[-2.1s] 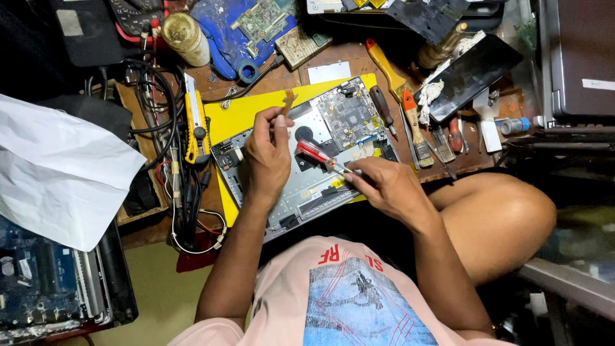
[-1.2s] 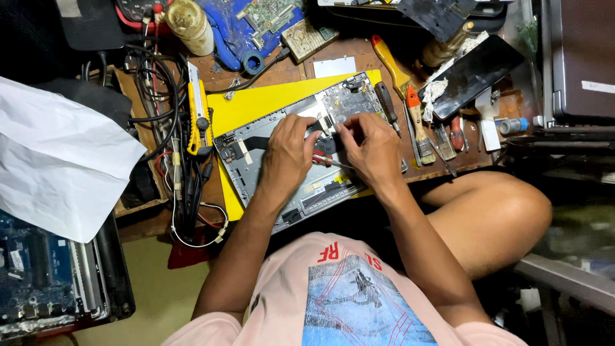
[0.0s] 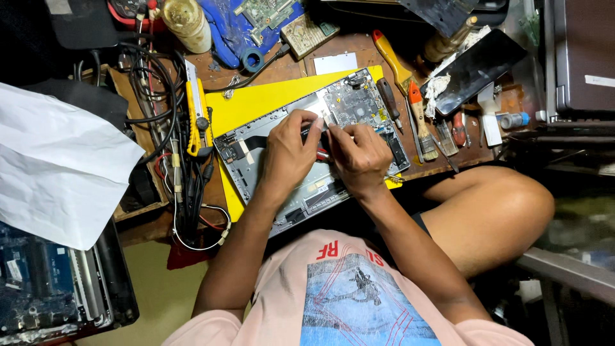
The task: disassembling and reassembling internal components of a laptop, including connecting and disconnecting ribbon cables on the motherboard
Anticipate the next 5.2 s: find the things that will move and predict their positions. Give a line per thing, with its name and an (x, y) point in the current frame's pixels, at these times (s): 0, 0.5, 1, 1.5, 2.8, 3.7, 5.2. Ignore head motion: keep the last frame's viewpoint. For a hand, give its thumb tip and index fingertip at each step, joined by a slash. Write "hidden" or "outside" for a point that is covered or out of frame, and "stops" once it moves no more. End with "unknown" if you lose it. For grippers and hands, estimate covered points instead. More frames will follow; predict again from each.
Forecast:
long black ribbon cable: (260, 142) (262, 142) (263, 142) (267, 142) stops
left hand: (320, 125)/(316, 120) (322, 116)/(319, 122) (320, 114)/(319, 119) (329, 121)/(322, 114) (325, 129)/(320, 118) (332, 127)/(326, 116) (324, 128)/(320, 118)
right hand: (328, 130)/(330, 130) (332, 127)/(333, 130) (332, 127)/(333, 129) (335, 127)/(334, 128) (349, 130)/(345, 116) (347, 130)/(344, 121) (336, 131)/(339, 130)

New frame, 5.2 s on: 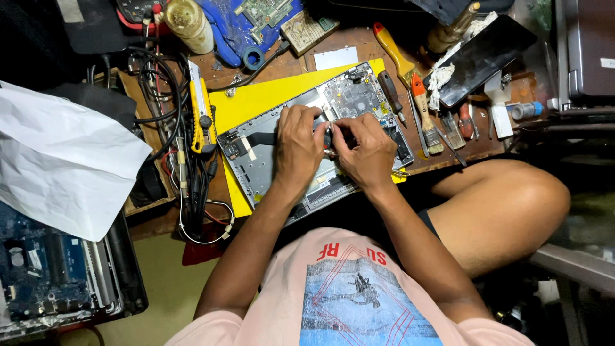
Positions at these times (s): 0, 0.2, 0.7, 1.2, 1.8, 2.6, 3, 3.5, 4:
long black ribbon cable: (269, 138) (270, 139) (268, 139) (269, 138) (269, 138) (268, 140) (275, 139) (272, 139) (308, 121)
left hand: (324, 123)/(320, 113) (324, 123)/(320, 114) (326, 114)/(318, 111) (326, 107)/(324, 107) (323, 107)/(322, 100) (322, 127)/(319, 117) (333, 139)/(326, 122) (323, 133)/(320, 114) (307, 130)/(294, 124)

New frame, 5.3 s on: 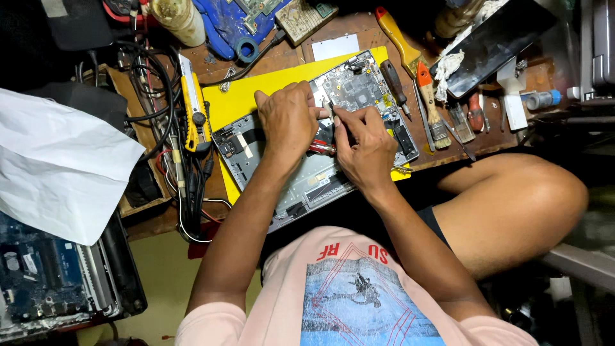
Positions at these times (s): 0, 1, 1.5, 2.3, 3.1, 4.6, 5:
long black ribbon cable: (258, 136) (254, 136) (258, 137) (275, 134) stops
left hand: (319, 108)/(312, 108) (313, 96)/(309, 104) (316, 128)/(318, 112) (327, 145)/(326, 124) (337, 131)/(323, 98) (334, 133)/(335, 123) (344, 65)/(346, 58)
right hand: (340, 118)/(334, 113) (378, 120)/(367, 106) (398, 137)/(379, 125) (517, 229)/(469, 190) (379, 70)/(364, 82) (366, 149)/(369, 148) (379, 80)/(372, 64)

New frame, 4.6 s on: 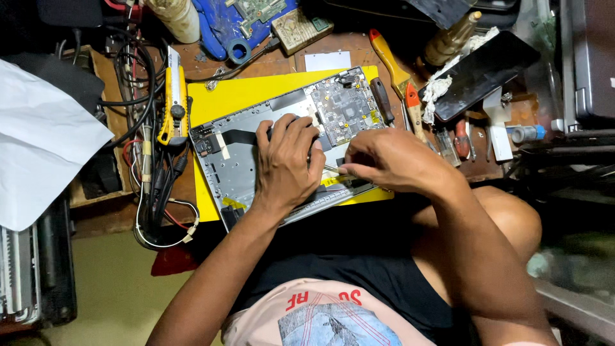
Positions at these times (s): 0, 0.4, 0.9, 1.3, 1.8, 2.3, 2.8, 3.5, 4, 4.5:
left hand: (315, 144)/(317, 135) (332, 80)/(334, 74) (339, 78)/(338, 75) (338, 80)/(340, 76) (341, 77)/(339, 78) (338, 76)/(337, 75) (337, 76)/(335, 78) (340, 79)/(337, 80) stops
right hand: (347, 165)/(351, 165) (365, 98)/(359, 82) (357, 84)/(362, 84) (352, 78)/(359, 83) (352, 75)/(359, 76) (346, 70)/(352, 77) (376, 59)/(384, 67) (352, 73)/(353, 74) (354, 78)/(356, 77) (354, 79)/(358, 79)

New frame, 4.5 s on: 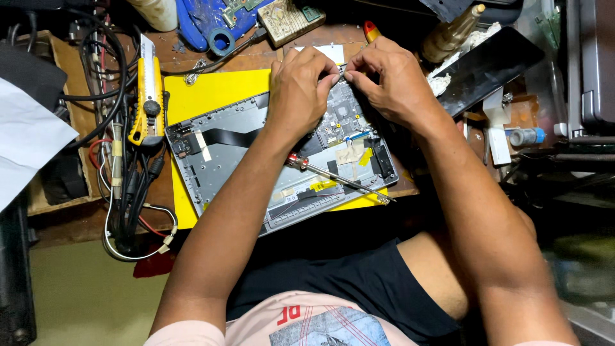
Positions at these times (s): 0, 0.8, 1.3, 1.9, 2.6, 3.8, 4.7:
left hand: (337, 75)/(332, 75) (336, 76)/(335, 73) (341, 80)/(334, 78) (338, 79)/(332, 79) (355, 130)/(352, 127) (353, 144)/(349, 143) (357, 151)/(353, 140)
right hand: (348, 74)/(353, 74) (350, 76)/(352, 73) (342, 77)/(350, 74) (347, 74)/(353, 77) (376, 134)/(379, 128) (375, 131)/(379, 127) (371, 140)/(368, 138)

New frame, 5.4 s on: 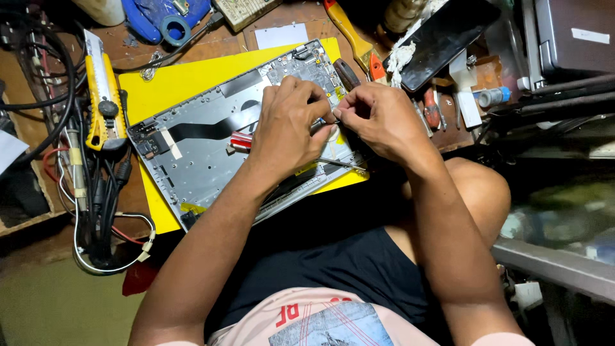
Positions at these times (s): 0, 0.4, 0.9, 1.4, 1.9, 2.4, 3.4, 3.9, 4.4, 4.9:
left hand: (332, 127)/(328, 124) (334, 117)/(330, 111) (334, 116)/(338, 108) (331, 117)/(340, 110) (329, 116)/(338, 104) (330, 115)/(337, 106) (328, 117)/(336, 106) stops
right hand: (342, 111)/(342, 110) (357, 107)/(360, 107) (352, 109)/(349, 105) (349, 116)/(346, 111) (353, 125)/(347, 112) (345, 127)/(343, 108) (348, 96)/(347, 99) (351, 89)/(343, 100) (346, 93)/(345, 99) (344, 100)/(345, 101)

